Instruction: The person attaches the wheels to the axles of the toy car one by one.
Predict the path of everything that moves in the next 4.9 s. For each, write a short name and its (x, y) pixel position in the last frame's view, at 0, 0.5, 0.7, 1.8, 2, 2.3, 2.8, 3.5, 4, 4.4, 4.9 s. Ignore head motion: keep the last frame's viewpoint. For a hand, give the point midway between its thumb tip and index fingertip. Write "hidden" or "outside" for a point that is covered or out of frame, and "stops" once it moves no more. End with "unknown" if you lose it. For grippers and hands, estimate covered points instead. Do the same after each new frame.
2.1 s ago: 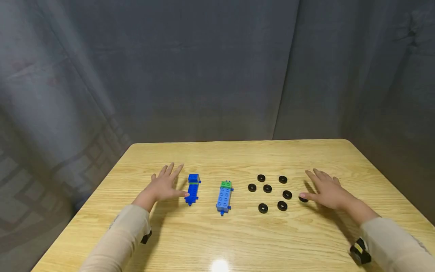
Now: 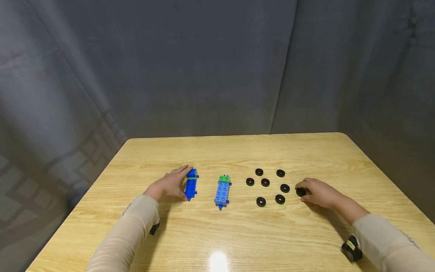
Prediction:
dark blue toy car body: (191, 184) (191, 184) (191, 183) (191, 181) (190, 180) (193, 181) (197, 180) (205, 180) (212, 178) (218, 182) (222, 185)
black toy wheel: (301, 192) (302, 191) (302, 191) (299, 188) (298, 188) (296, 186) (289, 185) (279, 183) (272, 181) (265, 180) (258, 179)
left hand: (192, 184) (192, 184) (192, 183) (192, 181) (192, 180) (194, 181) (201, 179) (207, 174) (214, 170) (221, 174) (225, 176)
right hand: (303, 196) (303, 196) (303, 195) (300, 191) (299, 190) (298, 188) (290, 186) (280, 184) (273, 183) (265, 181) (259, 181)

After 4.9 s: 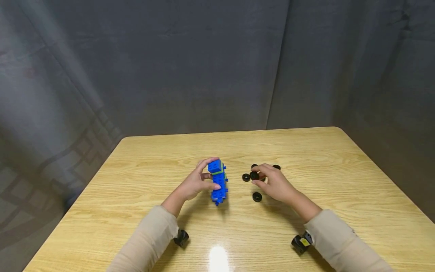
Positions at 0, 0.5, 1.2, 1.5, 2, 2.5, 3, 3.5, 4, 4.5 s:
dark blue toy car body: (218, 181) (223, 182) (227, 185) (228, 186) (229, 187) (230, 186) (231, 186) stops
black toy wheel: (254, 175) (250, 175) (244, 174) (243, 175) (241, 174) stops
left hand: (221, 173) (227, 175) (231, 176) (231, 177) (233, 178) (234, 174) (235, 177) (235, 178) (238, 179) (236, 175)
right hand: (255, 177) (251, 177) (246, 176) stops

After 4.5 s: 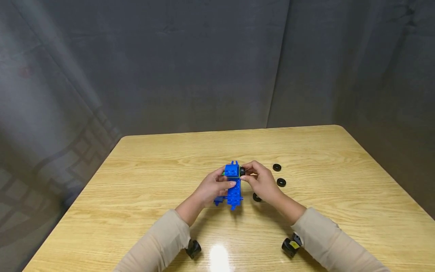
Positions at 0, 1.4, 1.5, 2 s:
dark blue toy car body: (234, 186) (228, 184) (228, 184) (224, 180)
black toy wheel: (242, 172) (236, 170) (235, 170) (231, 166)
left hand: (236, 175) (229, 179) (228, 179) (223, 176)
right hand: (244, 174) (264, 177) (267, 178) (279, 185)

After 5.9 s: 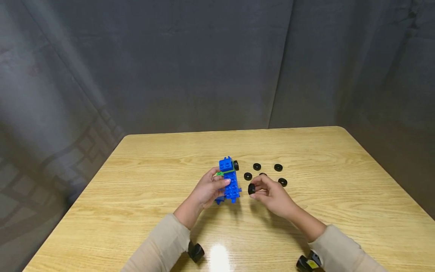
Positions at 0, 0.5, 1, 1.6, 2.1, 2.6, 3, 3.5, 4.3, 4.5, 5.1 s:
right hand: (253, 192) (249, 193) (247, 193) (249, 194) (250, 192) (248, 191) (246, 191) (243, 192) (247, 191) stops

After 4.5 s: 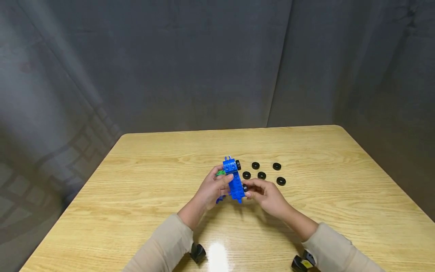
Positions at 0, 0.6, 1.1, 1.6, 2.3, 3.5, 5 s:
dark blue toy car body: (234, 179) (234, 182) (236, 184) (239, 188) (241, 192) (238, 193) (232, 188)
black toy wheel: (239, 165) (236, 166) (230, 168) (227, 180) (227, 188) hidden hidden
black toy wheel: (245, 188) (247, 188) (250, 183) (250, 178) (247, 178) (240, 177) (231, 172)
left hand: (234, 172) (231, 173) (228, 174) (235, 183) (240, 194) (237, 197) (232, 190)
right hand: (246, 190) (249, 190) (252, 183) (253, 178) (251, 177) (261, 177) (285, 181)

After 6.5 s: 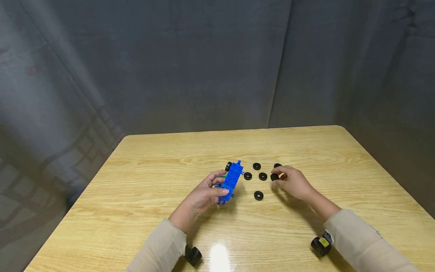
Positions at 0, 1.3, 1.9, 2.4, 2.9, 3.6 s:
black toy wheel: (275, 177) (256, 177) (251, 176) stops
right hand: (277, 178) (259, 178) (254, 179) stops

